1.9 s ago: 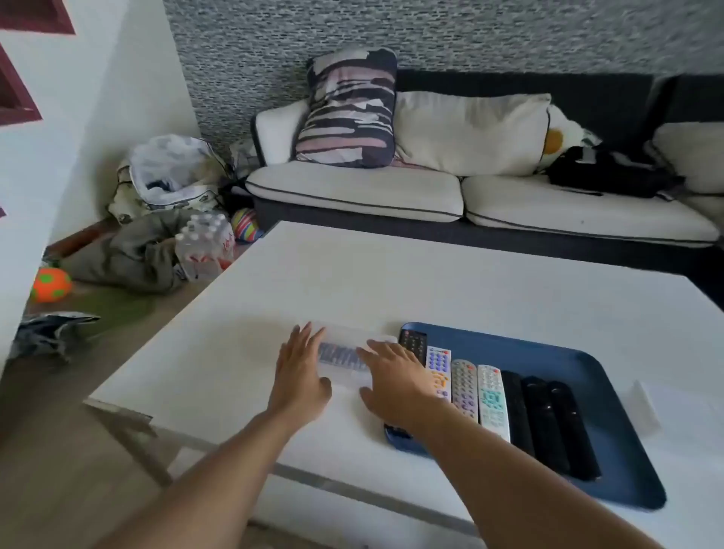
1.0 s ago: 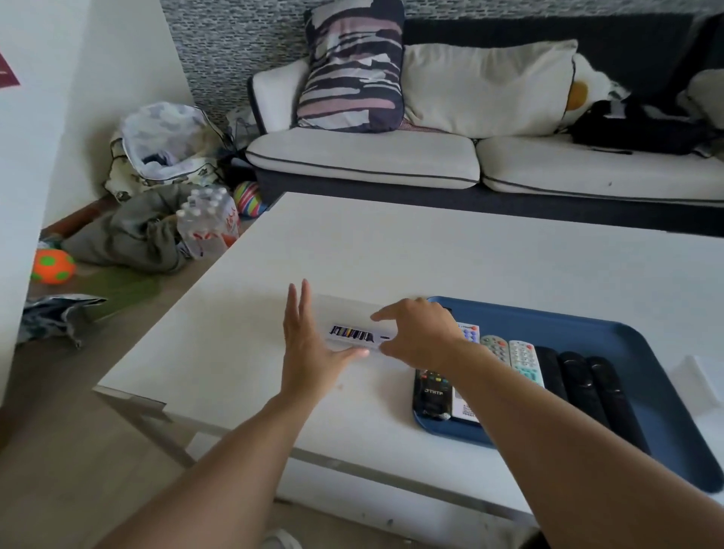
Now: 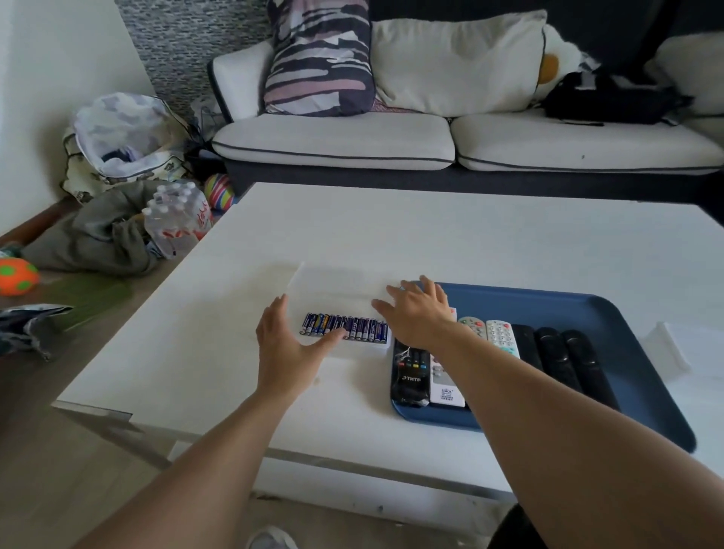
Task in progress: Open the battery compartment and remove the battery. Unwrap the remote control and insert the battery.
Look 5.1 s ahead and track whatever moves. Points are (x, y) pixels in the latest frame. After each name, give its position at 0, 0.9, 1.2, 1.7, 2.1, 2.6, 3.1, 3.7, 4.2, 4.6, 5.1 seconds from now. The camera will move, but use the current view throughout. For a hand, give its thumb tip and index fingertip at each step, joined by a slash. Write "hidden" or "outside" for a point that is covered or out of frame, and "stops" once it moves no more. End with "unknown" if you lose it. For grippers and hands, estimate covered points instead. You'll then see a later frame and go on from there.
large clear plastic battery box: (342, 319) (312, 319) stops
black remote in plastic wrap: (413, 362) (414, 344) (414, 347) (422, 338) (435, 300) (393, 295) (360, 277) (371, 284) (395, 299) (367, 293) (396, 298)
black battery cover: hidden hidden hidden hidden hidden (391, 335) (372, 319) (377, 325) (392, 343) (428, 406) (432, 456)
silver and black battery: hidden hidden hidden hidden hidden hidden hidden hidden hidden (366, 326) (392, 332)
silver and black battery: hidden hidden hidden hidden hidden hidden hidden hidden hidden (373, 326) (400, 332)
left hand: (337, 329)/(282, 296) (423, 387)/(401, 367) (421, 395)/(396, 368) (435, 403)/(405, 364) (450, 352)/(415, 297) (372, 293)/(409, 291) (360, 276)/(376, 279) (351, 286)/(388, 288) (372, 293)/(402, 301) (348, 287)/(375, 292) (379, 296)/(401, 296)
right hand: (380, 300)/(389, 286) (404, 303)/(431, 283) (410, 292)/(424, 292) (428, 276)/(435, 270) (446, 244)/(452, 244) (414, 294)/(407, 286) (383, 314)/(376, 288) (383, 316)/(376, 284) (384, 331)/(400, 312) (429, 386)/(438, 375) (430, 456)/(451, 449)

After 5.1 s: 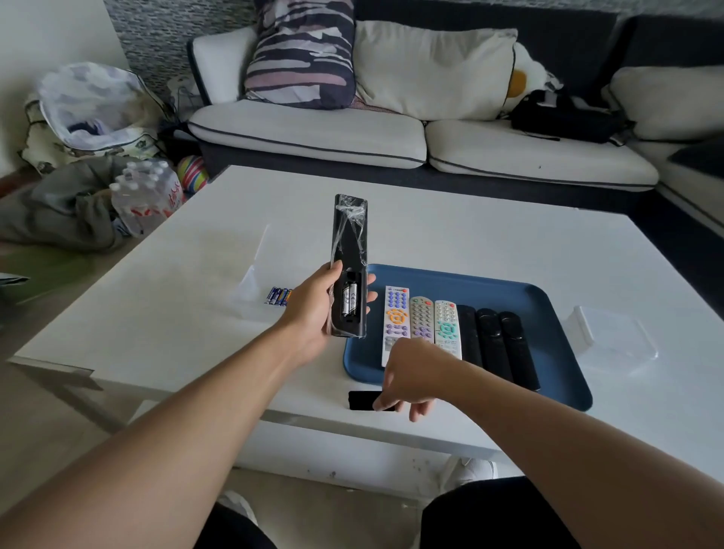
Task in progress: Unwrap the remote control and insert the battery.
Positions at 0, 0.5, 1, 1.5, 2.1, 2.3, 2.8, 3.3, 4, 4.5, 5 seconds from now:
black remote in plastic wrap: (350, 266) (354, 266) (357, 262) (365, 267) (370, 268) (368, 269) (357, 268) (365, 276) (368, 269) (378, 280) (372, 264)
silver and black battery: (346, 300) (351, 299) (356, 299) (363, 300) (368, 302) (368, 299) (358, 292) (383, 268) hidden hidden hidden
silver and black battery: (353, 300) (358, 299) (363, 298) (369, 297) (374, 296) (375, 295) (363, 290) (370, 305) (372, 298) (375, 316) (374, 296)
left hand: (336, 266)/(357, 269) (342, 265)/(363, 267) (348, 262)/(367, 265) (352, 266)/(379, 277) (357, 268)/(382, 279) (357, 269)/(380, 278) (346, 269)/(377, 279) (358, 272)/(380, 284) (360, 266)/(382, 276) (369, 277)/(390, 287) (360, 263)/(383, 274)
right hand: (373, 407)/(393, 404) (384, 406)/(406, 401) (382, 301)/(384, 297) (370, 307)/(363, 301) (372, 309)/(366, 304) (375, 311)/(373, 311) (367, 305)/(349, 303) (388, 268)/(388, 262) (389, 285)/(374, 281) (376, 295)/(380, 302) (380, 284)/(380, 288)

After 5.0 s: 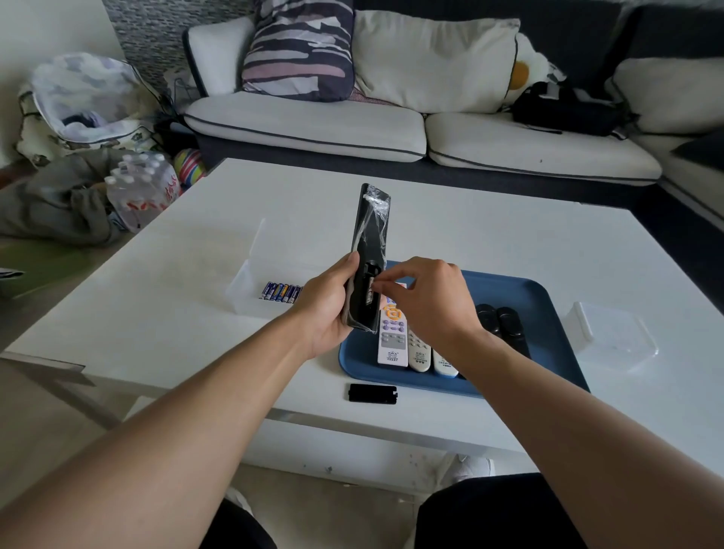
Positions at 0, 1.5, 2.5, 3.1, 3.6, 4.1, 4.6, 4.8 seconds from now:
black remote in plastic wrap: (368, 258) (357, 257) (353, 259) (352, 273) (346, 262) (352, 267) (360, 274) (352, 268)
silver and black battery: (370, 291) (364, 288) (360, 298) (360, 307) (353, 295) (353, 305) (360, 310) (357, 301)
left hand: (355, 257)/(379, 269) (346, 256)/(367, 264) (341, 260)/(366, 262) (345, 272)/(366, 281) (334, 263)/(357, 268) (344, 267)/(364, 279) (349, 271)/(372, 279) (339, 267)/(365, 273)
right hand: (375, 279)/(375, 283) (373, 282)/(361, 279) (362, 274)/(360, 279) (372, 280)/(363, 296) (368, 285)/(359, 287) (388, 290)/(376, 299) (384, 297)/(368, 292) (373, 279)/(360, 282)

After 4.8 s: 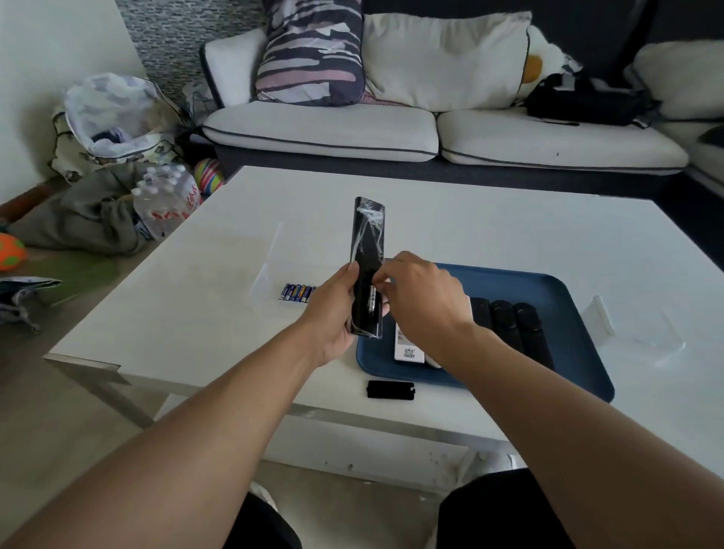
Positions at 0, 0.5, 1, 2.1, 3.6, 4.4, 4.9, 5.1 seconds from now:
black remote in plastic wrap: (366, 267) (368, 279) (374, 288) (380, 319) (384, 310) (387, 323) stops
silver and black battery: (372, 299) (370, 313) (375, 317) (446, 307) (458, 332) hidden hidden hidden
small clear plastic box: (633, 331) (633, 331) (633, 331) (633, 331) (633, 331) (633, 331) (619, 326) (618, 327)
left hand: (354, 266)/(379, 271) (356, 277)/(380, 284) (361, 282)/(385, 291) (384, 318)/(390, 327) (388, 371)/(368, 335) (517, 326)/(502, 272) (632, 355)/(609, 277) (620, 350)/(616, 274)
right hand: (388, 277)/(375, 281) (394, 290)/(380, 293) (400, 298)/(385, 298) (434, 291)/(419, 285) (435, 323)/(428, 320) (622, 323)/(599, 312) (640, 340)/(636, 297) (642, 340)/(640, 322)

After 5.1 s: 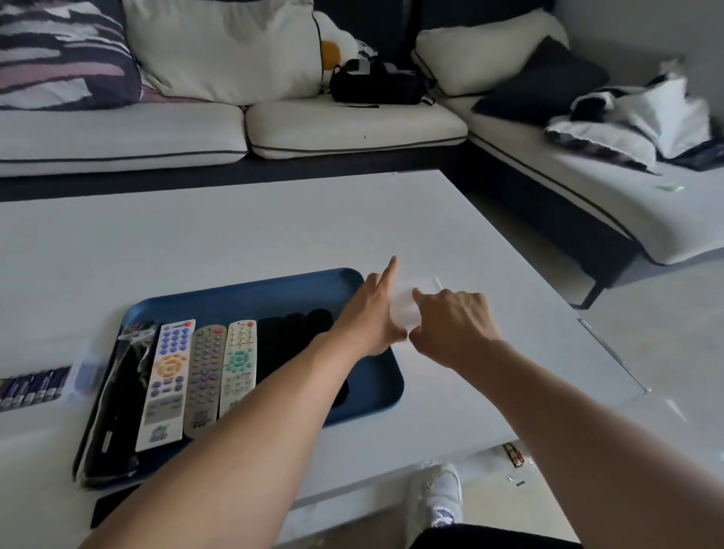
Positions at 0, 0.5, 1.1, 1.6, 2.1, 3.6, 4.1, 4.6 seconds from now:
large clear plastic battery box: (34, 377) (34, 377) (34, 377) (34, 377) (34, 377) (5, 383) outside outside
small clear plastic box: (409, 307) (410, 308) (404, 309) (395, 304) (426, 294) stops
left hand: (409, 334)/(391, 255) (402, 335)/(392, 243) (406, 339)/(383, 268) (408, 359)/(374, 266) (282, 326)/(259, 260) outside outside outside
right hand: (421, 319)/(418, 300) (432, 281)/(429, 270) (419, 300)/(411, 275) (404, 314)/(400, 285) (386, 293)/(362, 266) (90, 362)/(60, 373) (89, 364)/(60, 372) (85, 365)/(69, 372)

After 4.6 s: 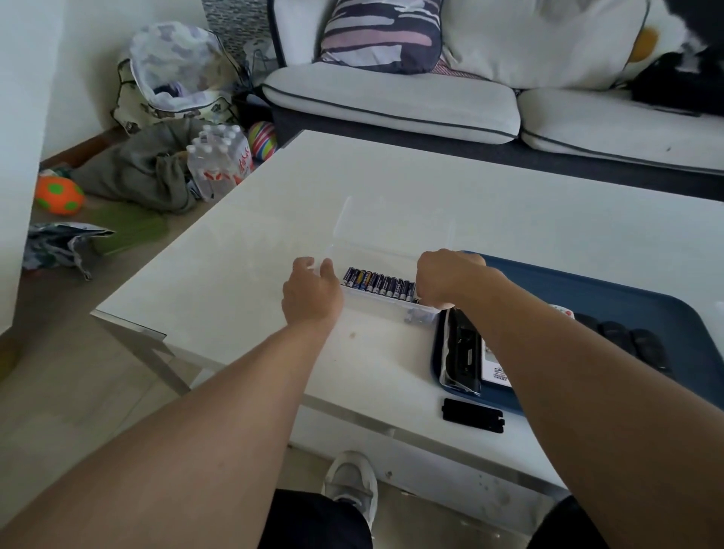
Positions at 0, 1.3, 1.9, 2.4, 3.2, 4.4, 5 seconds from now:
black remote in plastic wrap: (463, 349) (463, 349) (463, 349) (463, 349) (464, 322) (472, 264) (505, 226)
blue battery: hidden hidden (422, 293) (476, 260) hidden (557, 273) (600, 247)
blue battery: hidden hidden hidden (481, 271) hidden (565, 290) hidden
left hand: (322, 259)/(310, 261) (378, 277)/(338, 240) (380, 271)/(337, 242) (472, 247)/(473, 248) (445, 370)/(418, 338) (448, 271)/(456, 291) (522, 285)/(528, 248)
right hand: (442, 288)/(437, 289) (434, 301)/(432, 291) (433, 282)/(426, 280) (487, 267)/(479, 262) (539, 336)/(523, 317) (556, 263)/(543, 263) (618, 232)/(610, 241)

